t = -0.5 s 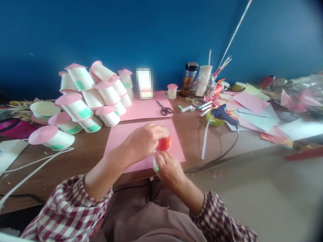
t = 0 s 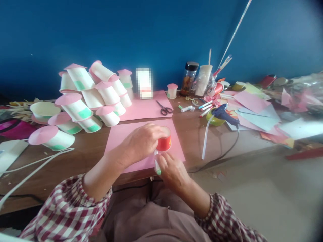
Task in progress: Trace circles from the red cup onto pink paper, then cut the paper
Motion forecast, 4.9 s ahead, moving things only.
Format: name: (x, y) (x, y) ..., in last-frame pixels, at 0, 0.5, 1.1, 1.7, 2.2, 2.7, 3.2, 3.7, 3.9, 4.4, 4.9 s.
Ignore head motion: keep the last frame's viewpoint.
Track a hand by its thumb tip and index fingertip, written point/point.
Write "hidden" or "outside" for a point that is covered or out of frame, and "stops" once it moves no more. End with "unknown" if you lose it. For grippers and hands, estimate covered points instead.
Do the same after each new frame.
red paper cup: (164, 141) (164, 142) (164, 141) (164, 141) (164, 140) (164, 140) (164, 140) (164, 140) (164, 140) (163, 138) (176, 136)
white pen with green end: (157, 165) (166, 168) (167, 164) (180, 161) (174, 162) (175, 162) (180, 158) (173, 162) (179, 157) (199, 159) (216, 160)
left hand: (157, 137)/(169, 139) (156, 137)/(169, 137) (157, 137)/(169, 138) (159, 137)/(170, 138) (159, 137)/(169, 138) (158, 137)/(169, 138) (158, 137)/(170, 138) (158, 138)/(169, 139) (158, 137)/(169, 139) (159, 137)/(162, 134) (173, 147)/(181, 142)
right hand: (161, 161)/(157, 163) (165, 165)/(161, 164) (166, 162)/(163, 163) (176, 158)/(174, 159) (172, 160)/(169, 161) (173, 159)/(170, 160) (178, 155)/(176, 156) (172, 159)/(170, 160) (177, 156)/(175, 156) (195, 157)/(194, 155) (203, 165)/(206, 154)

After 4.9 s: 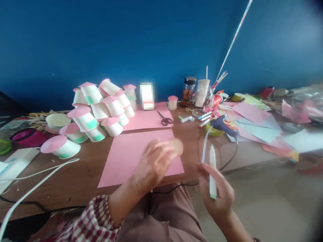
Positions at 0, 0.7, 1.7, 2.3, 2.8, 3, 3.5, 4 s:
red paper cup: (173, 149) (187, 152) (193, 128) (187, 132) stops
white pen with green end: (212, 173) (209, 144) (202, 109) (185, 107) (179, 103) (176, 102) (171, 98) (167, 171)
green pen cap: (180, 118) (180, 118) (180, 118) (180, 118) (174, 113) (171, 110) (163, 104) (150, 182)
left hand: (170, 158)/(178, 154) (172, 183)/(182, 174) (135, 174)/(139, 165) (136, 182)/(138, 184) (136, 180)/(138, 184) (136, 179)/(137, 184) (136, 181)/(138, 182) (149, 190)/(148, 185)
right hand: (200, 177)/(202, 167) (194, 159)/(200, 153) (204, 119)/(196, 115) (188, 111)/(187, 106) (173, 112)/(176, 109) unknown

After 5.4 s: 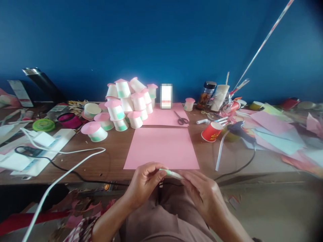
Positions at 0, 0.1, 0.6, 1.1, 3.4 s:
white pen with green end: (175, 175) (175, 177) (177, 185) (206, 127) hidden
green pen cap: (167, 172) (167, 174) (170, 181) (197, 125) hidden
left hand: (165, 172)/(168, 174) (166, 173)/(169, 176) (169, 177)/(170, 183) (154, 165)/(156, 155) (144, 163)/(141, 150)
right hand: (184, 182)/(176, 174) (185, 183)/(176, 176) (182, 187)/(179, 197) (211, 129)/(207, 127) (183, 117)/(183, 110)

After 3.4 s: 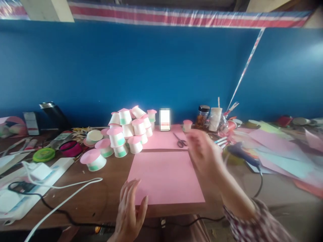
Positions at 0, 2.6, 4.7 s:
black-handled scissors: (180, 141) outside outside
pink paper sheet: (164, 176) (164, 176) (162, 186)
left hand: (143, 196)/(140, 182) (132, 228)/(136, 216) (150, 217)/(153, 228)
right hand: (181, 144)/(181, 137) outside outside

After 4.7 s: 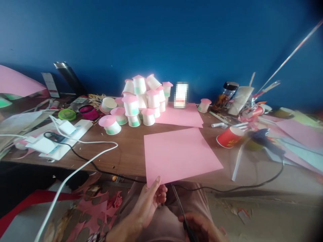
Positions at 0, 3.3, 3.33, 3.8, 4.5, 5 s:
black-handled scissors: (184, 216) hidden hidden hidden (199, 225) (198, 219)
pink paper sheet: (178, 155) (181, 156) (182, 156) (175, 162) (172, 160) (172, 159)
left hand: (161, 177)/(163, 186) (193, 193)/(192, 204) (193, 193)/(190, 204) (168, 192)/(168, 197) (167, 187)/(164, 189) (165, 188)/(163, 189)

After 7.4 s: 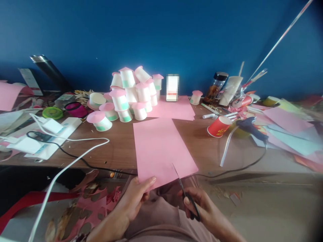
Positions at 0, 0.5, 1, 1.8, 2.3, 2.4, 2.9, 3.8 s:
black-handled scissors: (184, 192) (185, 188) (185, 188) (186, 187) (187, 184) (187, 184) (186, 183) (186, 180)
pink paper sheet: (162, 150) (167, 153) (166, 153) (168, 153) (171, 158) stops
left hand: (157, 177)/(154, 181) (159, 180)/(156, 185) (159, 180)/(156, 183) (162, 181)/(160, 183) (164, 185)/(161, 189) (165, 185)/(163, 190) stops
right hand: (183, 196)/(178, 199) (183, 193)/(178, 197) (182, 192)/(178, 196) (184, 190)/(185, 201) (183, 187)/(185, 201) (183, 187)/(184, 200) (182, 185)/(186, 201) (182, 181)/(182, 192)

